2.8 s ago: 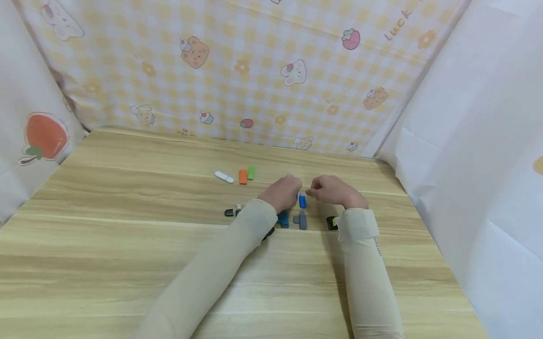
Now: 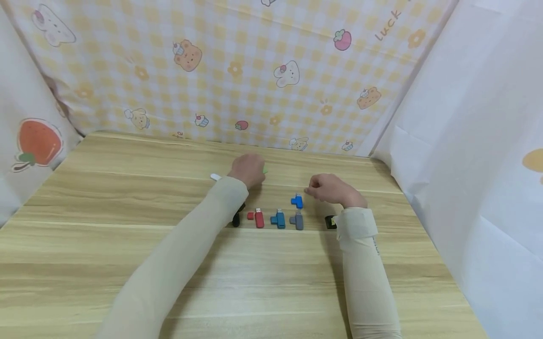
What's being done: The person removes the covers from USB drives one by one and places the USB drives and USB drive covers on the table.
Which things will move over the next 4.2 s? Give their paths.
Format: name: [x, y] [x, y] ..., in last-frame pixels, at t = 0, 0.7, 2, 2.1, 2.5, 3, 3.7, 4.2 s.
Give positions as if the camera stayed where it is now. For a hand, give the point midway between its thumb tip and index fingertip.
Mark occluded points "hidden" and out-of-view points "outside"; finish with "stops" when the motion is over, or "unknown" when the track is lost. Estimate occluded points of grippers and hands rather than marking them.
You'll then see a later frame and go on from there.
green USB drive: hidden [283, 168] [272, 174] [272, 174] [272, 174] [272, 173] [294, 161] [282, 173]
green USB cap: hidden [276, 168] [262, 174] [262, 174] [261, 173] [258, 172] [237, 163] [242, 166]
left hand: [254, 174] [272, 171] [260, 177] [260, 177] [260, 177] [255, 175] [236, 166] [241, 171]
right hand: [306, 194] [286, 171] [266, 178] [266, 178] [267, 178] [273, 176] [291, 164] [281, 179]

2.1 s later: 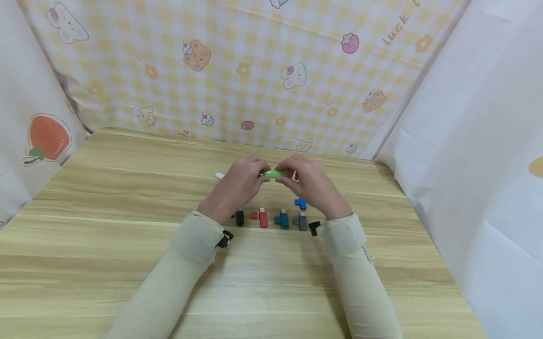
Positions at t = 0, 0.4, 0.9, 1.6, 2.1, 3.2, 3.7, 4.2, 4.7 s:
green USB drive: [278, 174] [278, 174] [279, 173] [301, 162] [288, 173] hidden hidden [283, 199] [283, 199]
green USB cap: [268, 174] [267, 173] [264, 172] [244, 162] [248, 166] [253, 170] [257, 173] [260, 180] [271, 185]
left hand: [266, 177] [267, 177] [261, 174] [243, 166] [248, 170] [254, 173] [256, 177] [260, 184] [269, 190]
right hand: [272, 178] [273, 178] [280, 176] [298, 165] [287, 180] [279, 201] [279, 202] [284, 194] [293, 187]

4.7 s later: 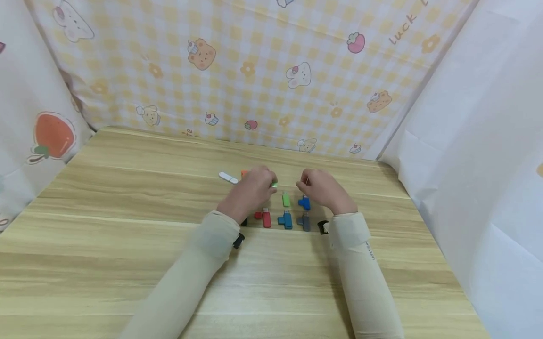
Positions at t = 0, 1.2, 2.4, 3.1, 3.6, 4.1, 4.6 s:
green USB cap: [275, 186] hidden [281, 199] stops
orange USB drive: [244, 173] [244, 173] [244, 173] hidden hidden [258, 179] [260, 179]
left hand: [273, 190] [276, 198] [276, 193] [245, 181] [244, 183] [247, 183] [250, 184]

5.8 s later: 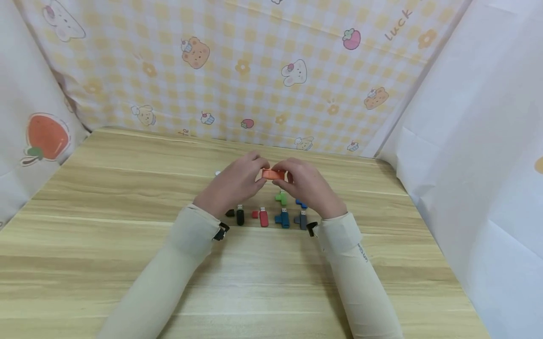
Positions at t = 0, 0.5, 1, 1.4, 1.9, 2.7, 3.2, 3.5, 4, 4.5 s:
orange USB drive: [277, 175] [275, 173] [275, 172] [281, 170] [282, 168] [273, 177] [267, 183] [264, 187] hidden hidden
orange USB cap: [266, 174] [264, 173] [264, 172] [244, 158] [248, 161] [252, 165] [249, 171] [250, 173] stops
left hand: [265, 177] [265, 177] [263, 175] [243, 162] [248, 164] [251, 169] [249, 175] [248, 177] stops
right hand: [268, 178] [267, 176] [268, 175] [274, 173] [275, 172] [266, 182] [263, 190] [260, 194] [255, 200] [255, 196]

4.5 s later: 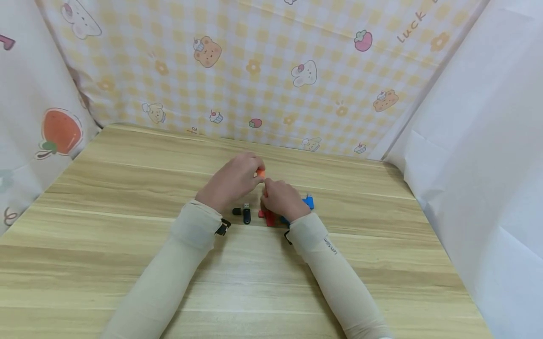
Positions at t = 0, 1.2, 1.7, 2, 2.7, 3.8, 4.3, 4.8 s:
orange USB cap: [261, 174] [263, 184] [265, 192] stops
white USB drive: hidden [229, 173] [229, 173] [229, 173] hidden [246, 173] stops
left hand: [260, 178] [261, 188] [258, 194] [258, 196] [253, 179] [237, 181] [232, 180] [232, 178]
right hand: [262, 196] [273, 189] [285, 179] [287, 177] stops

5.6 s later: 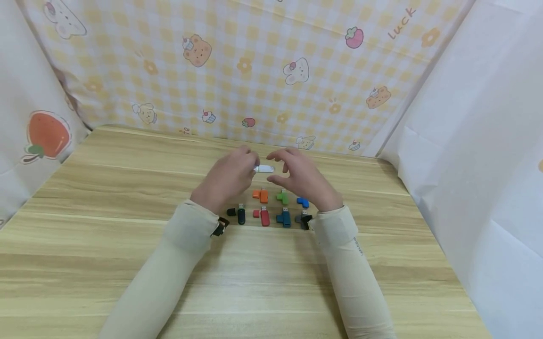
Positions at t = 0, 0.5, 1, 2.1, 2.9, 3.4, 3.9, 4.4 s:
white USB drive: [266, 169] [268, 166] [268, 166] [268, 166] [268, 166] [269, 166] [290, 161] [309, 157]
white USB cap: [257, 169] [258, 166] [258, 166] [258, 166] [257, 166] [258, 166] [245, 163] [222, 156]
left hand: [252, 170] [254, 167] [254, 167] [255, 168] [255, 168] [255, 169] [240, 165] [220, 158]

